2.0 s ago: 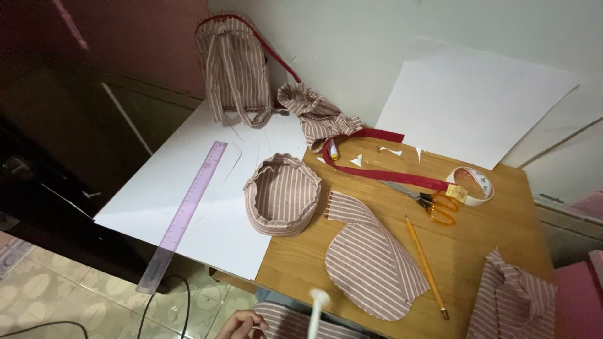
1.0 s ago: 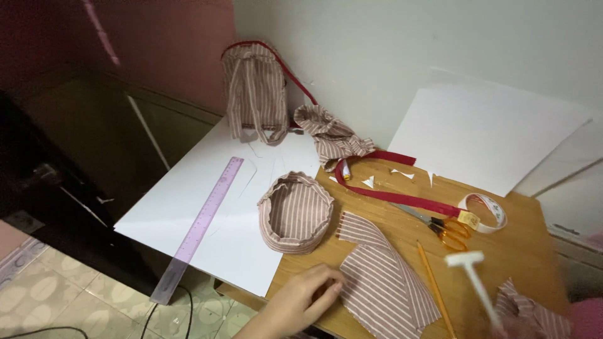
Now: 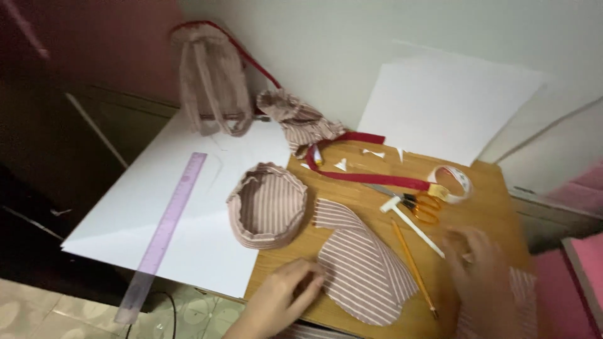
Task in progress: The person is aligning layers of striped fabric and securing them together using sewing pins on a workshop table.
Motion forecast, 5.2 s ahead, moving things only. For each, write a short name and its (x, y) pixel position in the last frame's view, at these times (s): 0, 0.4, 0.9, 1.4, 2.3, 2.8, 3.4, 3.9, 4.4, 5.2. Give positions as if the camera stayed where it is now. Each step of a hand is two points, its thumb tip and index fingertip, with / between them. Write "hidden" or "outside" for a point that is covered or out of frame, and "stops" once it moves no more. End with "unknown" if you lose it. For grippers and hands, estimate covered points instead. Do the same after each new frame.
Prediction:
striped fabric strip: (370, 243) (370, 243) (370, 243) (372, 245) (394, 305) (365, 307) (364, 297) (370, 302) (373, 299) (365, 293)
left hand: (323, 281)/(324, 279) (324, 283)/(326, 278) (325, 283)/(325, 278) (324, 283)/(325, 278) (332, 304)/(333, 264) (308, 334)/(316, 294) (302, 303)/(313, 284) (328, 303)/(334, 289) (340, 296)/(345, 270) (339, 305)/(346, 276)
right hand: (442, 244)/(444, 235) (426, 286)/(428, 280) (378, 290)/(400, 259) (378, 275)/(394, 248) (435, 297)/(422, 277) (421, 287)/(414, 271) (396, 297)/(395, 273) (382, 319)/(408, 272) (394, 314)/(416, 281) (358, 318)/(397, 287)

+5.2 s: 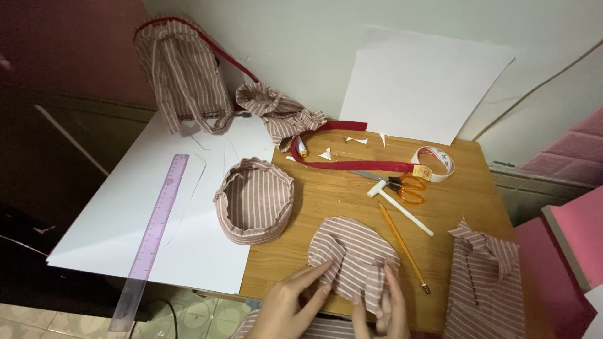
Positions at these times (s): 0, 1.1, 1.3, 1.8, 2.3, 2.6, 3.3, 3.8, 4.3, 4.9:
striped fabric strip: (354, 273) (342, 264) (345, 267) (347, 260) stops
left hand: (330, 288)/(335, 260) (352, 289)/(346, 258) (342, 286)/(344, 259) (333, 260)/(348, 241) (328, 261)/(342, 243) (326, 245)/(338, 236) (330, 248)/(340, 236) (333, 257)/(342, 238) (333, 260)/(341, 240) (336, 266)/(344, 244)
right hand: (351, 300)/(386, 266) (375, 296)/(364, 252) (386, 293)/(385, 250) (366, 261)/(368, 240) (351, 272)/(359, 246) (353, 270)/(364, 245) (354, 269)/(370, 239) (353, 270)/(369, 238) (353, 270)/(367, 238) (360, 265)/(373, 237)

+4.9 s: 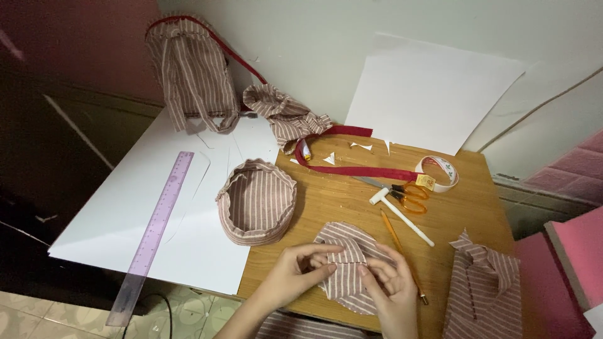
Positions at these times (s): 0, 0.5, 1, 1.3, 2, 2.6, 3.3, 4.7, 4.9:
striped fabric strip: (346, 266) (346, 267) (348, 267) (344, 266) (342, 265) (341, 263) (340, 261) (334, 263) (332, 263)
left hand: (335, 271)/(344, 250) (336, 272)/(343, 247) (338, 275)/(349, 253) (333, 262)/(345, 250) (330, 260)/(341, 244) (325, 256)/(336, 237) (322, 264)/(334, 241) (328, 254)/(327, 229) (324, 253)/(326, 227)
right hand: (359, 272)/(373, 245) (361, 272)/(376, 245) (360, 273)/(372, 247) (355, 276)/(370, 246) (354, 276)/(369, 248) (356, 273)/(370, 246) (349, 265)/(355, 241) (344, 257)/(345, 243) (342, 258)/(347, 235)

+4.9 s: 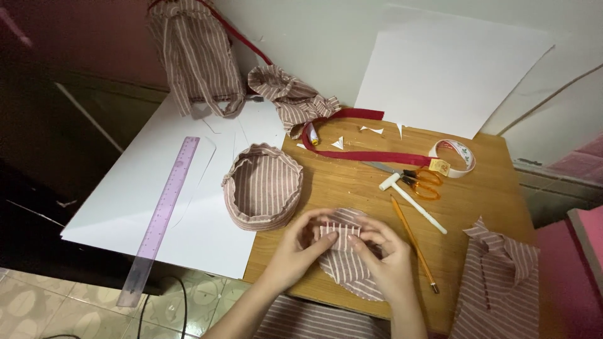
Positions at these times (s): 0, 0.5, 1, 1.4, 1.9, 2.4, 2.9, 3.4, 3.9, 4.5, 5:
left hand: (333, 239)/(335, 212) (331, 234)/(336, 218) (335, 238)/(342, 221) (335, 237)/(344, 226) (337, 242)/(346, 221) (337, 240)/(345, 224) (334, 238)/(342, 225) (340, 244)/(347, 223) (344, 252)/(354, 230) (337, 241)/(343, 224) (344, 251)/(345, 218)
right hand: (351, 244)/(356, 220) (344, 244)/(350, 229) (349, 240)/(349, 232) (348, 238)/(346, 233) (347, 241)/(347, 234) (350, 238)/(347, 234) (355, 235)/(354, 230) (351, 238)/(354, 231) (347, 248)/(343, 240) (353, 238)/(353, 233) (349, 242)/(347, 231)

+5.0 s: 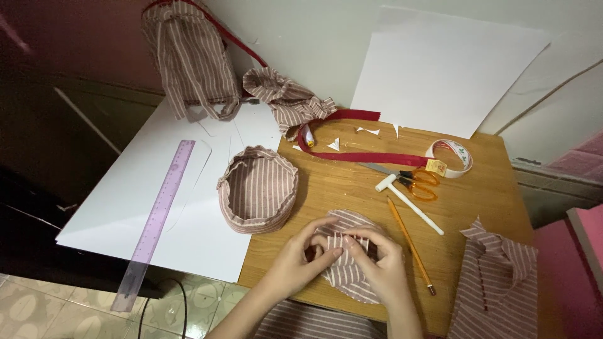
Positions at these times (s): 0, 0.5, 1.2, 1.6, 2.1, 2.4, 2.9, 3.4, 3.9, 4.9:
right hand: (346, 244)/(344, 233) (341, 249)/(339, 237) (361, 232)/(356, 229) (365, 230)/(361, 225) (358, 237)/(354, 230) (361, 236)/(355, 229) (357, 235)/(354, 230) (359, 234)/(357, 230) (362, 233)/(362, 228) (354, 243)/(350, 235)

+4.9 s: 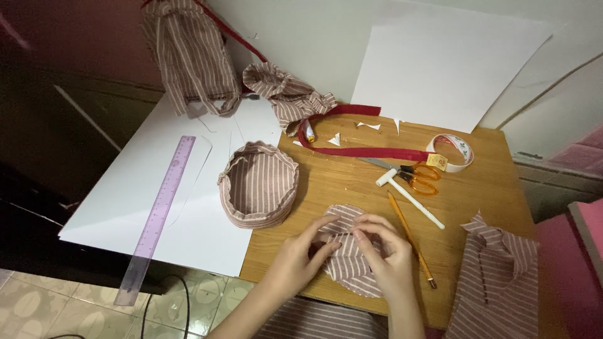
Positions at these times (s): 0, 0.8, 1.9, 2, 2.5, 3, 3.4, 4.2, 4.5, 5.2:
left hand: (336, 247)/(338, 217) (339, 250)/(341, 221) (340, 260)/(332, 262) (337, 256)/(330, 259) (329, 239)/(324, 229) (332, 246)/(336, 235) (334, 246)/(335, 235) (334, 244)/(337, 229) (336, 252)/(339, 232) (337, 253)/(340, 232)
right hand: (356, 237)/(351, 229) (425, 221)/(421, 216) (443, 222)/(461, 192) (430, 233)/(441, 212) (357, 270)/(365, 256) (363, 260)/(365, 240) (372, 255)/(369, 244) (374, 254)/(371, 245) (374, 250)/(370, 244) (422, 231)/(416, 230)

